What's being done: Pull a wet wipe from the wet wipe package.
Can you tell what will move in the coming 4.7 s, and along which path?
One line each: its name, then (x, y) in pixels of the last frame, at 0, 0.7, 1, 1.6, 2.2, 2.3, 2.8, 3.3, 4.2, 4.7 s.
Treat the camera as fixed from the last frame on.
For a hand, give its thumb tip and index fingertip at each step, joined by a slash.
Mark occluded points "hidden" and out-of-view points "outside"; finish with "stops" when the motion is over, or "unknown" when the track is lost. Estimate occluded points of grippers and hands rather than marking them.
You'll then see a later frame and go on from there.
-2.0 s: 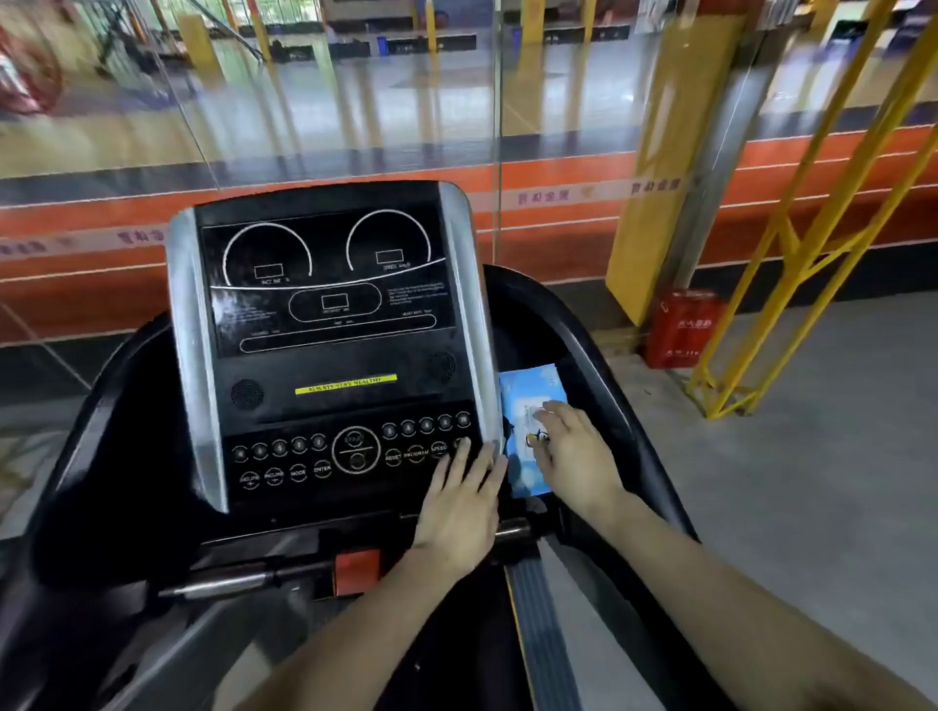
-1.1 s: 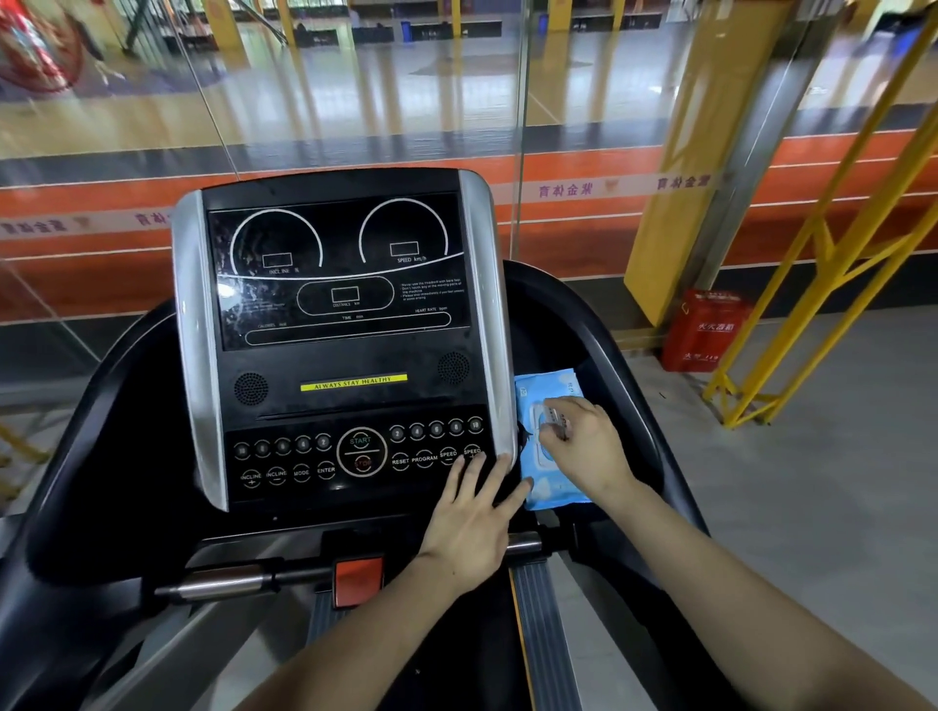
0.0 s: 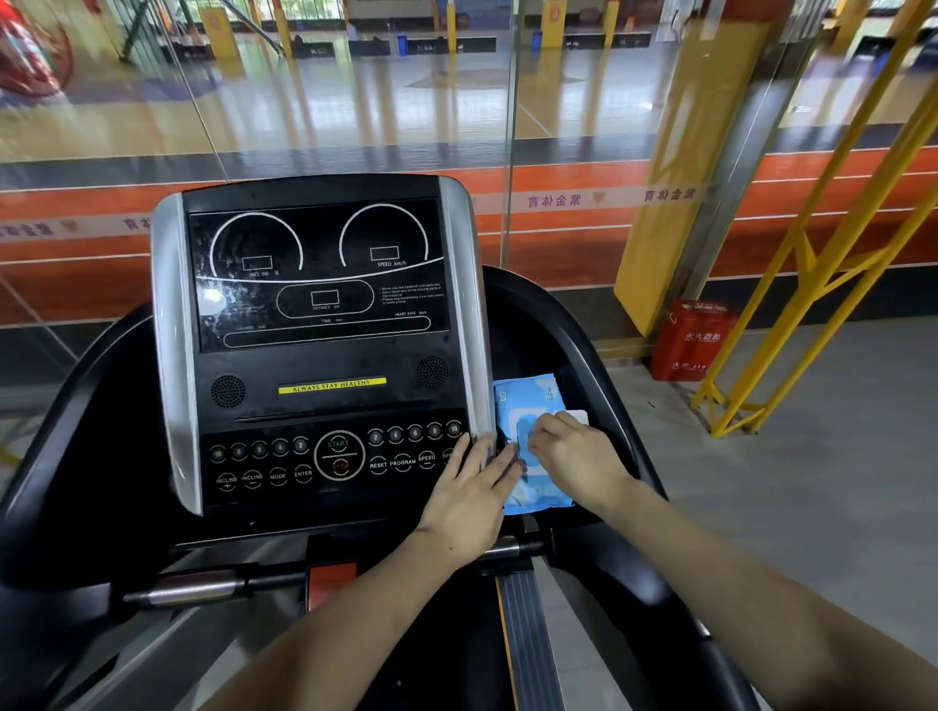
white wet wipe: hidden hidden hidden hidden hidden hidden hidden (541, 418) (600, 489) (592, 500)
left hand: (492, 505)/(513, 461) (492, 499)/(516, 451) (490, 498)/(514, 452) (488, 498)/(514, 451) (491, 497)/(515, 450) (491, 498)/(515, 452) (490, 498)/(515, 450) (484, 500)/(514, 450) (508, 486)/(533, 430) (503, 497)/(527, 447)
right hand: (554, 463)/(544, 459) (557, 421)/(536, 422) (537, 427)/(535, 424) (552, 431)/(544, 442) (539, 437)/(536, 438) (539, 435)/(538, 438) (540, 450)/(518, 442) (552, 387)/(550, 399) (601, 406)/(597, 418) (596, 433)/(592, 445)

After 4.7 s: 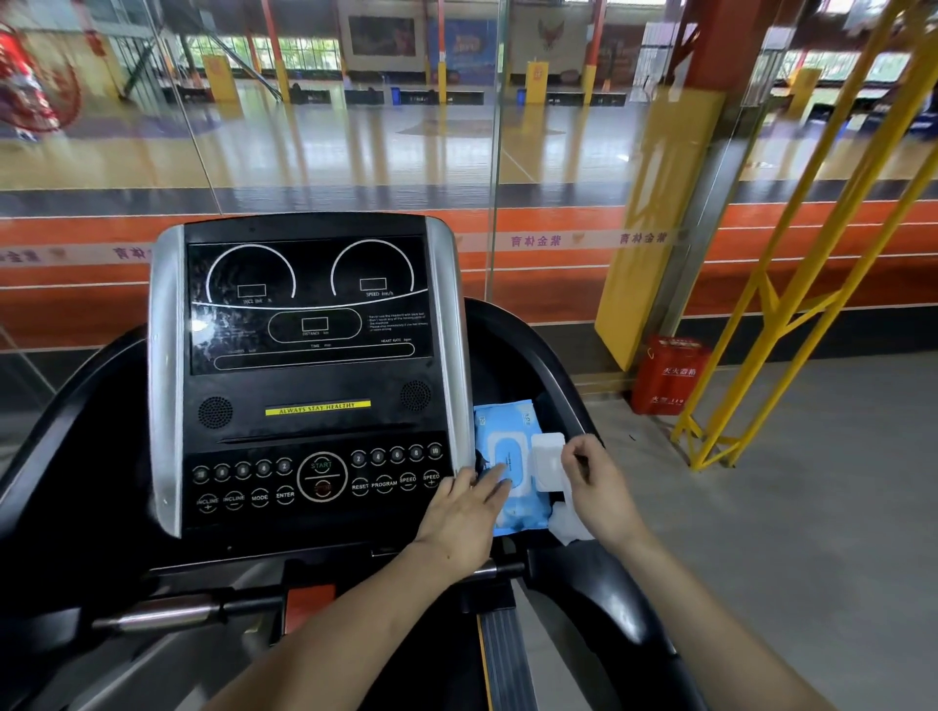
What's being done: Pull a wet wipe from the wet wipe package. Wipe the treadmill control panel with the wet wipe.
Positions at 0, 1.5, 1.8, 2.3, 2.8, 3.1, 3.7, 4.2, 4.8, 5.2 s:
white wet wipe: (566, 519) (511, 478) (448, 416) (314, 383) (257, 343) (232, 327) (195, 281) (187, 217) (186, 231) (197, 230)
blue wet wipe package with flip lid: (511, 465) (517, 446) stops
left hand: (482, 517)/(505, 469) (488, 466)/(488, 456) (449, 435)/(424, 407) (282, 349)/(291, 368) (241, 302)/(234, 320) (204, 305)/(205, 309) (167, 334)/(170, 295) (160, 294)/(165, 251) (167, 296)/(167, 252) (165, 303)/(165, 253)
right hand: (569, 454)/(565, 465) (510, 410)/(509, 419) (451, 349)/(448, 348) (329, 323)/(319, 340) (257, 327)/(269, 341) (241, 311)/(236, 309) (203, 285)/(210, 285) (204, 231)/(193, 227) (210, 249)/(200, 247) (219, 250)/(208, 237)

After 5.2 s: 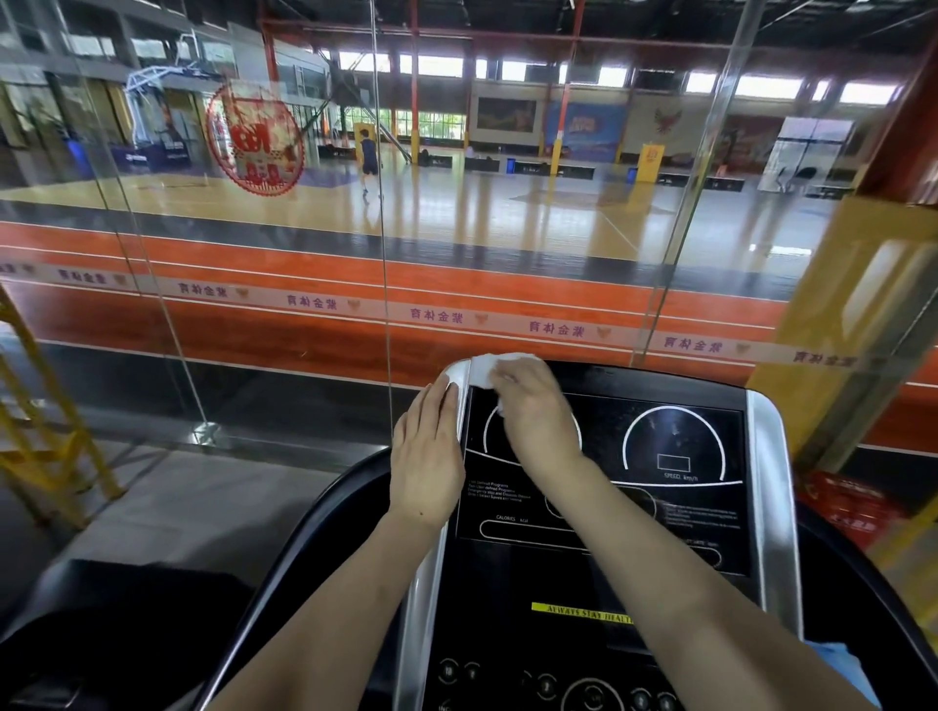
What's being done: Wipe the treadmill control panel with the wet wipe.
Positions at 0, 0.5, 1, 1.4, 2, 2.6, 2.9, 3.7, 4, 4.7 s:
white wet wipe: (488, 369) (473, 369) (589, 374) (725, 392) (669, 393) (699, 453) (708, 455) (661, 472) (648, 450) (621, 404)
left hand: (438, 444)/(449, 389) (440, 444)/(448, 388) (518, 436)/(514, 388) (565, 434)/(563, 387) (597, 451)/(590, 404) (620, 483)/(621, 435) (621, 509)/(625, 461) (590, 538)/(598, 489) (568, 537)/(573, 488) (549, 538)/(556, 487)
right hand: (507, 395)/(497, 379) (497, 395)/(484, 378) (601, 407)/(590, 382) (724, 414)/(723, 413) (686, 430)/(676, 404) (732, 493)/(714, 462) (722, 473)/(711, 463) (694, 504)/(676, 479) (672, 470)/(656, 457) (646, 435)/(631, 412)

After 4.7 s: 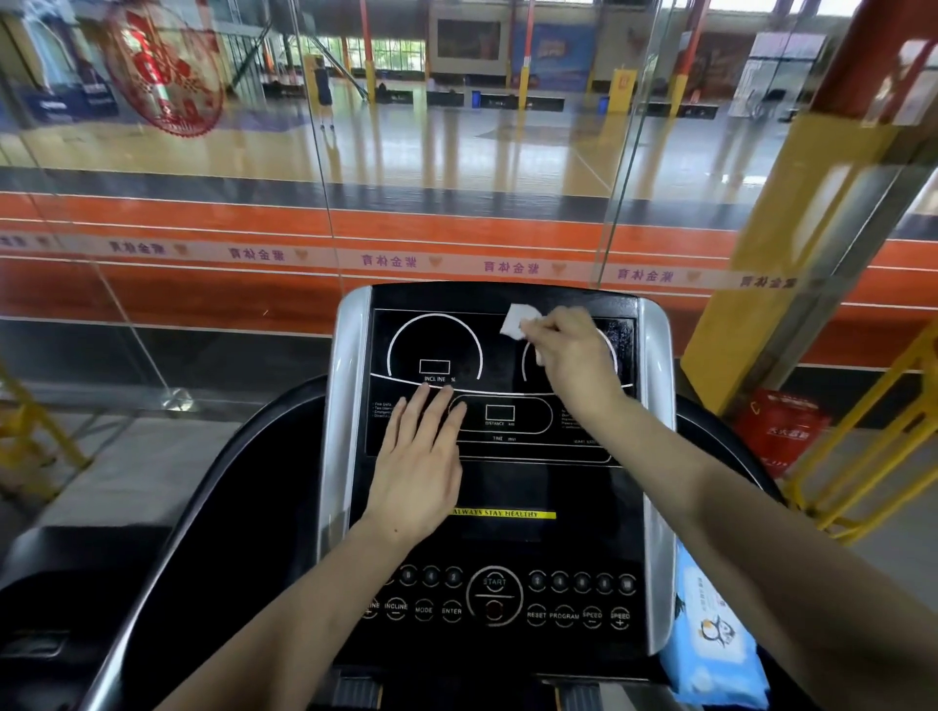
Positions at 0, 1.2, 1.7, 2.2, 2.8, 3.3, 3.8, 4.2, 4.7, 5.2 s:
white wet wipe: (520, 321) (453, 437) (428, 419) (413, 413) (382, 393) (370, 375) (367, 445) (369, 381) (366, 451) (362, 363)
left hand: (449, 448)/(455, 402) (382, 448)/(383, 403) (369, 445)/(369, 398) (337, 446)/(348, 389) (334, 437)/(334, 383) (337, 440)/(335, 384) (334, 441)/(331, 389) (333, 454)/(327, 399) (324, 468)/(329, 416) (319, 461)/(329, 409)
right hand: (545, 349)/(529, 328) (490, 451)/(462, 438) (461, 431)/(436, 419) (448, 424)/(425, 413) (425, 419)/(394, 404) (399, 388)/(382, 374) (399, 453)/(376, 442) (391, 395)/(378, 389) (398, 459)/(377, 446) (373, 380)/(381, 384)

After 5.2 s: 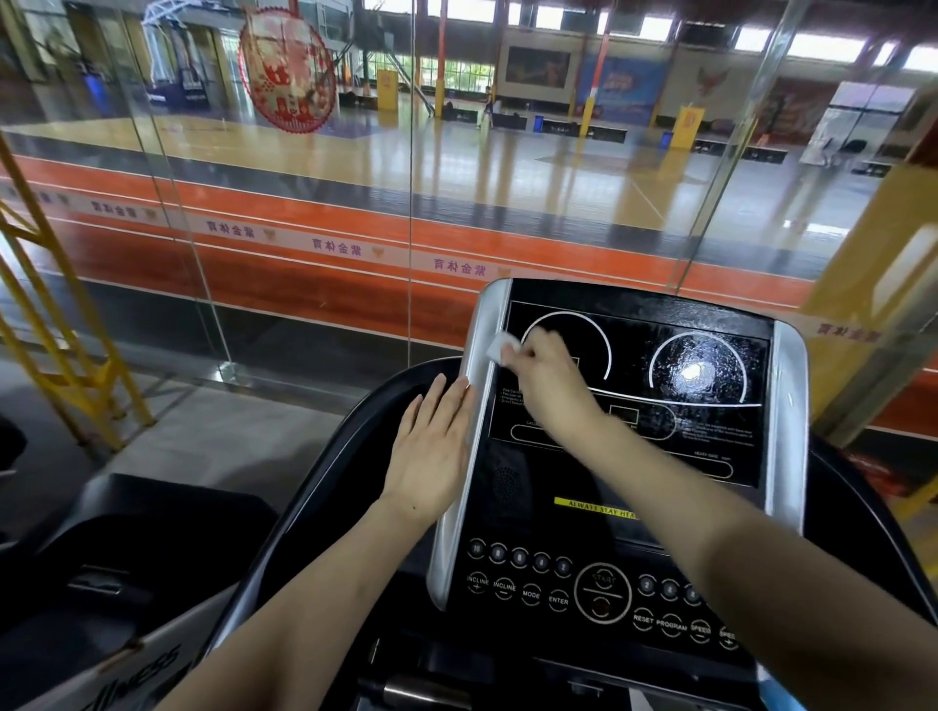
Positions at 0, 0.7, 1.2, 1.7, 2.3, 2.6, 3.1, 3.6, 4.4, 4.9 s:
white wet wipe: (501, 347) (556, 312) (724, 339) (721, 444) (712, 449) (720, 351) (699, 373) (723, 459) (684, 463) (525, 427)
left hand: (454, 433)/(463, 387) (503, 415)/(514, 368) (590, 423)/(606, 376) (609, 438)/(627, 400) (606, 436)/(620, 400) (602, 443)/(616, 407) (590, 447)/(601, 410) (572, 459)/(586, 423) (564, 478)/(578, 436) (474, 458)/(481, 406)
right hand: (509, 366)/(518, 370) (563, 329)/(553, 320) (702, 358)/(716, 365) (755, 487)/(731, 447) (698, 485)/(708, 446) (688, 387)/(711, 349) (675, 413)/(696, 373) (692, 500)/(716, 457) (649, 505)/(678, 460) (515, 478)/(519, 429)

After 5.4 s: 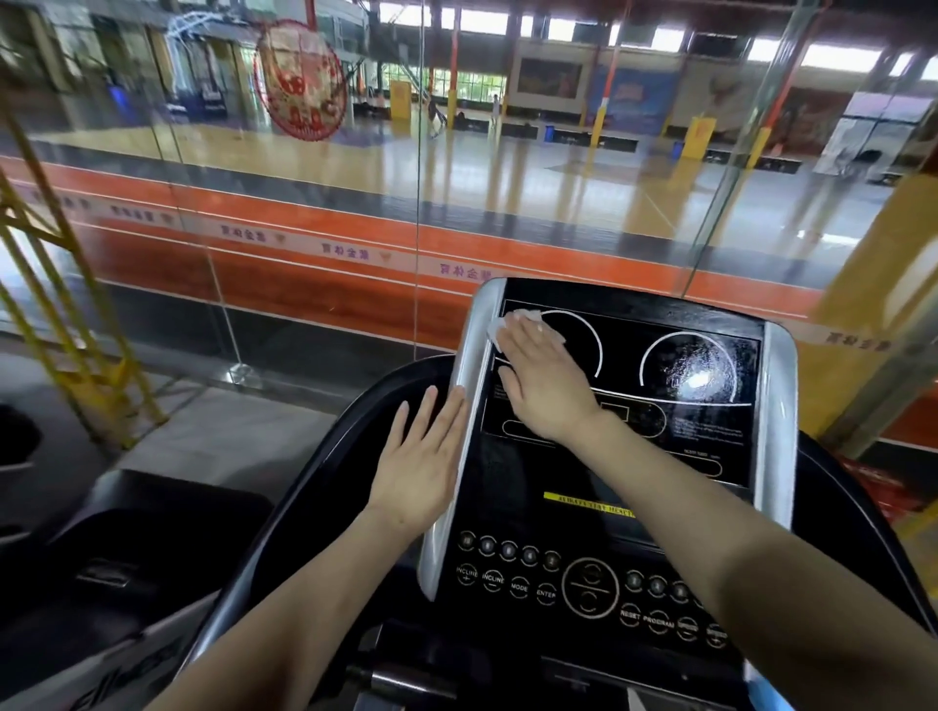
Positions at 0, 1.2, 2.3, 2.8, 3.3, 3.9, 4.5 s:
white wet wipe: (513, 327) (513, 439) (631, 474) (706, 539) (735, 536) (549, 484) (487, 427)
left hand: (445, 451)/(457, 395) (436, 471)/(449, 424) (578, 557)/(586, 498) (591, 571)/(602, 513) (583, 562)/(596, 506) (491, 553)/(504, 494) (437, 537)/(441, 472)
right hand: (504, 369)/(505, 329) (534, 475)/(511, 434) (643, 514)/(644, 497) (717, 565)/(709, 543) (726, 555)/(734, 573) (569, 519)/(560, 492) (514, 457)/(502, 441)

